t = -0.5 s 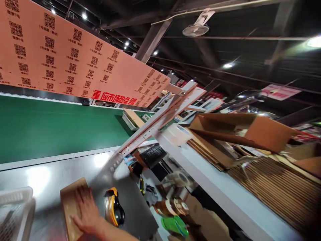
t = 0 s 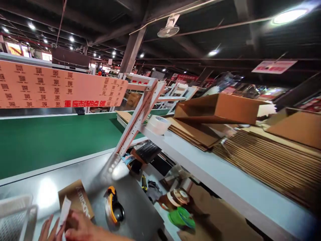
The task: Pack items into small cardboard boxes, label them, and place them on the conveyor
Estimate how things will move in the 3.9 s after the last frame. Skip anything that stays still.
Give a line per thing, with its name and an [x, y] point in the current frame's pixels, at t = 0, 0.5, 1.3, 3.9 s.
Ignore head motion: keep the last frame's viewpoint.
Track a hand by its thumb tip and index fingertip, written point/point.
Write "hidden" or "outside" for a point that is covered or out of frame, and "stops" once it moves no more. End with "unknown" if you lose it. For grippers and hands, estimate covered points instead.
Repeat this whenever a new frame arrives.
small printed cardboard box: [76, 201] [76, 201] [76, 201] [81, 212]
white shipping label: [64, 214] outside outside [80, 211]
right hand: [63, 237]/[61, 217] outside outside unknown

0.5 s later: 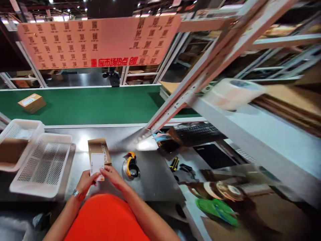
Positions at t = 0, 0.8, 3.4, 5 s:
small printed cardboard box: [99, 151] [99, 151] [101, 157] [76, 100]
white shipping label: [97, 165] [97, 166] [100, 155] [76, 98]
white perforated plastic basket: [43, 164] [43, 164] [43, 164] [132, 169]
left hand: [101, 171]/[100, 174] [102, 169]/[101, 170] [108, 157]/[102, 148] [107, 184]/[106, 176]
right hand: [100, 169]/[98, 173] [107, 176]/[103, 176] unknown

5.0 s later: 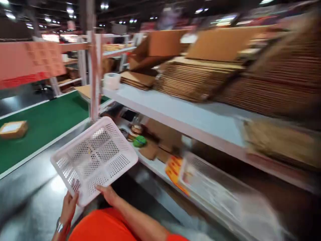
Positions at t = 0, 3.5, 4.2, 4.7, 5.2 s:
small brown cardboard box: hidden [52, 201] [55, 195] [66, 177] [67, 174]
left hand: [81, 189]/[80, 184] [65, 193]/[63, 189] unknown

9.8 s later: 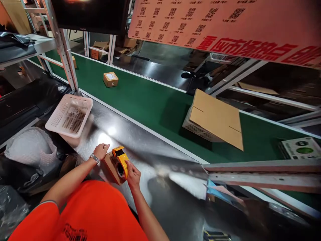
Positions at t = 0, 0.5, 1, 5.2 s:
right hand: [127, 163]/[122, 162] [115, 168]/[116, 162] [120, 174]/[121, 168] unknown

